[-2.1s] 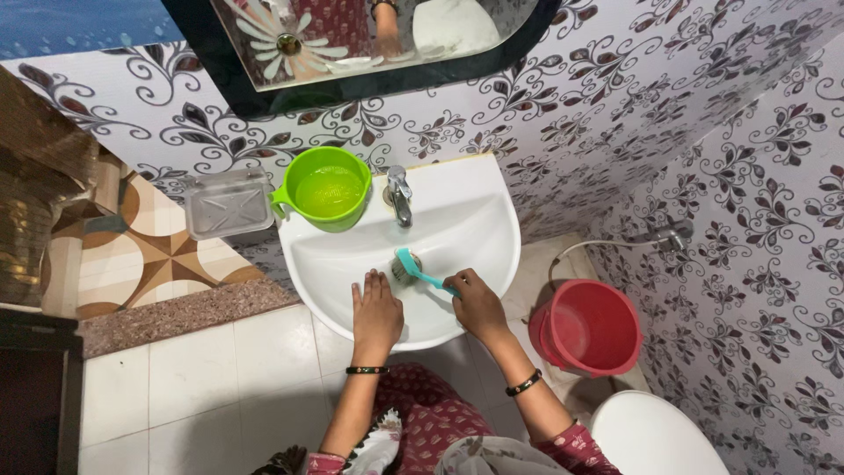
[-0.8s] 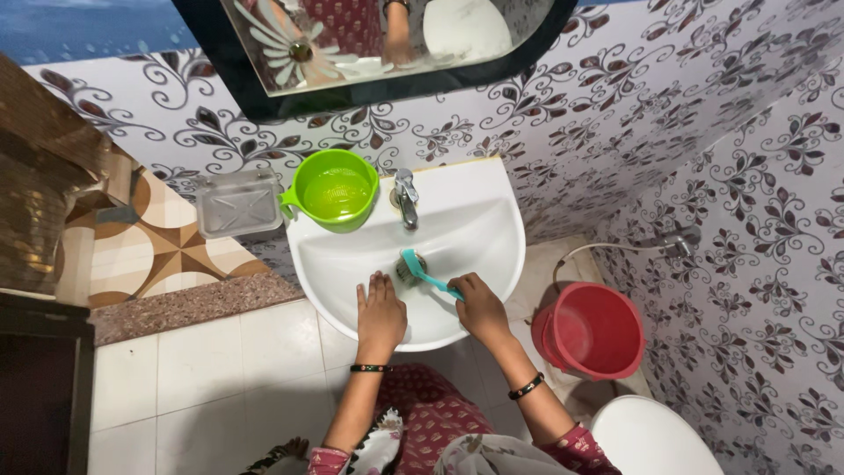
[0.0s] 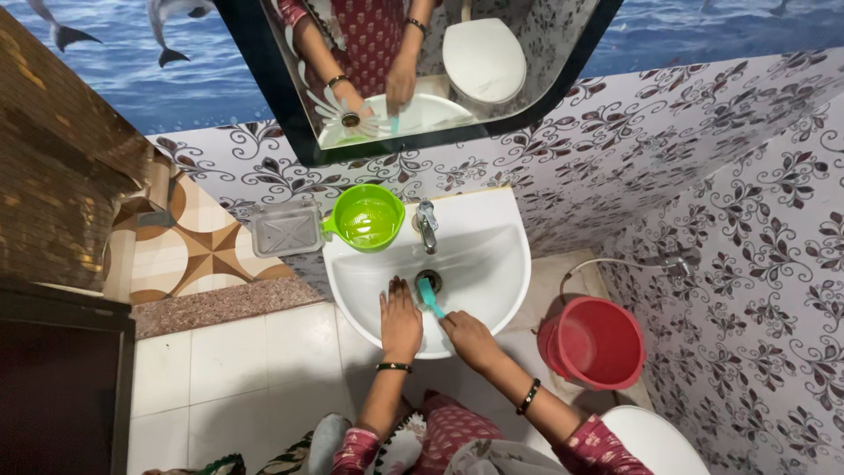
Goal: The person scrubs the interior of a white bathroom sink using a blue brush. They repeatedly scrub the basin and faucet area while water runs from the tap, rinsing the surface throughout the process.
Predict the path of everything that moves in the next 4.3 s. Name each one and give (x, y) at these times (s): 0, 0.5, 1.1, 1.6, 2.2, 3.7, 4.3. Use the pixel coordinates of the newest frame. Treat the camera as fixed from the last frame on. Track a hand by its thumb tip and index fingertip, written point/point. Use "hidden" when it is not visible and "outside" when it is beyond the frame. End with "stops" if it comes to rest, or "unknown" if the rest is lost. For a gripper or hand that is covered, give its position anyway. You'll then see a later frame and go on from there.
turquoise scrub brush: (431, 302) (460, 279) (451, 289) (426, 309) (452, 298) (451, 282) (435, 307)
right hand: (452, 332)/(443, 321) (459, 317)/(457, 312) (454, 316)/(453, 309) (444, 333)/(438, 328) (455, 323)/(455, 324) (456, 317)/(453, 311) (464, 327)/(454, 320)

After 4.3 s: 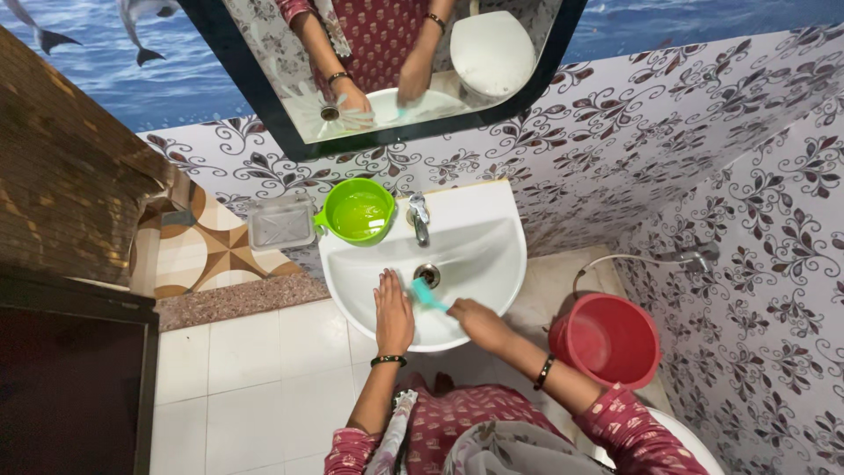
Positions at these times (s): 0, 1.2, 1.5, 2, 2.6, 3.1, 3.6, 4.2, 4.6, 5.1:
turquoise scrub brush: (430, 300) (431, 307) (431, 306) (471, 273) (471, 275) (434, 302) (443, 286) (431, 292) (426, 303) (435, 299)
right hand: (458, 320)/(449, 312) (455, 331)/(448, 325) (457, 331)/(449, 324) (470, 312)/(467, 303) (461, 312)/(460, 306) (444, 325)/(443, 323) (454, 311)/(448, 305) (442, 318)/(439, 311) (435, 329)/(436, 326) (445, 319)/(444, 315)

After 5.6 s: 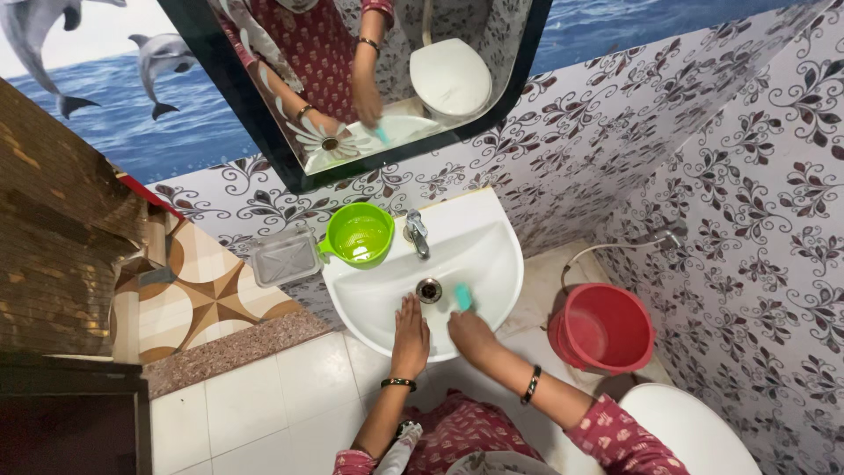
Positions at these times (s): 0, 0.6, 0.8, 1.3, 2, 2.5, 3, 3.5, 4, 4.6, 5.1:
turquoise scrub brush: (464, 301) (471, 275) (450, 294) (443, 302) (447, 298) (433, 313) (452, 289) (457, 300) (458, 310) (443, 320) (442, 293)
left hand: (424, 321)/(414, 295) (422, 322)/(411, 298) (423, 321)/(412, 298) (420, 320)/(409, 296) (411, 316)/(398, 296) (410, 313)/(396, 293) (422, 312)/(405, 292) (428, 314)/(412, 293) (427, 316)/(414, 294) (426, 314)/(413, 293) (419, 311)/(405, 292)
right hand: (457, 326)/(458, 326) (470, 314)/(469, 312) (463, 322)/(459, 318) (458, 319)/(456, 315) (468, 324)/(460, 316) (457, 322)/(456, 321) (467, 311)/(463, 306) (475, 320)/(471, 316) (485, 327)/(474, 322) (472, 331)/(463, 330) (457, 322)/(450, 315)

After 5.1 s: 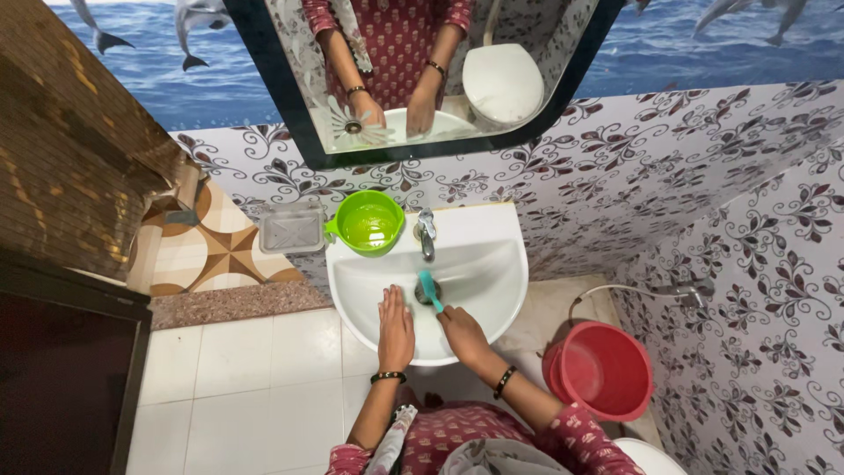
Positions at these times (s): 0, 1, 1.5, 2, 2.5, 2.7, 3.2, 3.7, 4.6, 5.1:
turquoise scrub brush: (433, 296) (453, 294) (427, 331) (454, 292) (427, 329) (448, 293) (441, 309) (421, 227) (450, 295) (457, 322)
left hand: (405, 309)/(396, 287) (406, 310)/(398, 287) (409, 310)/(402, 288) (413, 314)/(408, 293) (412, 313)/(402, 292) (400, 312)/(390, 287) (392, 304)/(381, 280) (393, 284)/(383, 263) (373, 303)/(364, 278) (376, 306)/(368, 281)
right hand: (441, 328)/(436, 320) (466, 328)/(458, 317) (451, 338)/(439, 331) (467, 318)/(459, 312) (457, 339)/(443, 332) (460, 320)/(452, 314) (472, 329)/(459, 321) (471, 252)/(464, 235) (492, 302)/(482, 289) (505, 317)/(477, 311)

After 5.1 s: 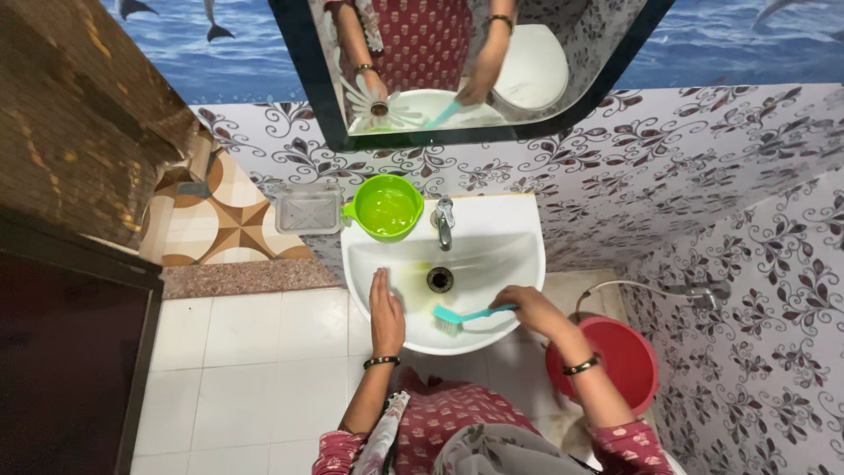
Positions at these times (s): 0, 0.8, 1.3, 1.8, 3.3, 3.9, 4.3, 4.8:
turquoise scrub brush: (471, 315) (465, 276) (460, 303) (487, 290) (449, 285) (424, 295) (458, 299) (490, 269)
left hand: (391, 295)/(384, 269) (419, 298)/(412, 275) (425, 307)/(424, 279) (417, 300)/(411, 274) (423, 303)/(421, 275) stops
right hand: (520, 313)/(491, 305) (473, 309)/(469, 299) (481, 328)/(472, 318) (496, 311)/(492, 311) (476, 302)/(465, 297) (459, 310)/(440, 296) (481, 320)/(479, 313) (472, 309)/(475, 306)

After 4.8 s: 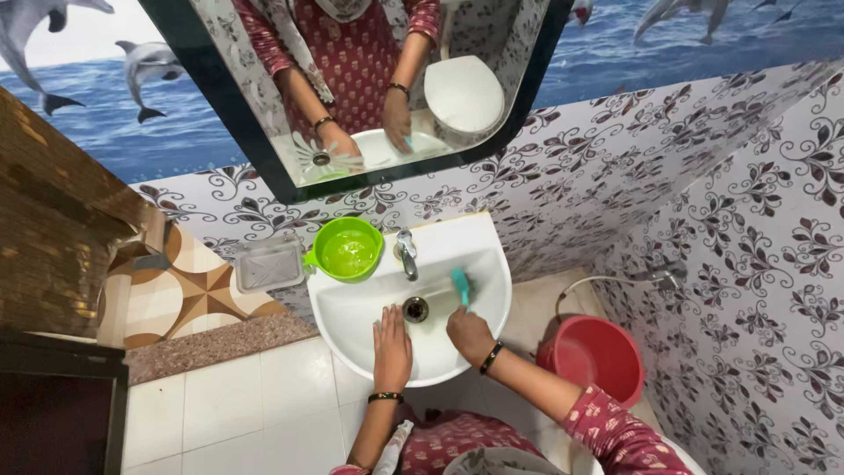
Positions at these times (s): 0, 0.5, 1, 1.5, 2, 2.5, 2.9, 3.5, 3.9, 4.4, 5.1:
turquoise scrub brush: (463, 289) (427, 344) (451, 306) (431, 335) (447, 302) (424, 337) (431, 330) (430, 321) (399, 328) (418, 323) (409, 317)
left hand: (403, 335)/(397, 306) (408, 337)/(402, 310) (409, 341)/(406, 319) (417, 347)/(422, 338) (441, 432)/(457, 434) (453, 466)/(464, 468) (418, 457)/(426, 464) outside outside (380, 324)/(376, 306) (382, 331)/(367, 306)
right hand: (453, 331)/(455, 327) (449, 358)/(450, 359) (461, 330)/(459, 330) (458, 344)/(450, 342) (464, 315)/(462, 318) (446, 335)/(442, 338) (456, 330)/(448, 330) (449, 325)/(446, 328) (439, 335)/(423, 332) (446, 335)/(435, 332) (445, 332)/(431, 324)

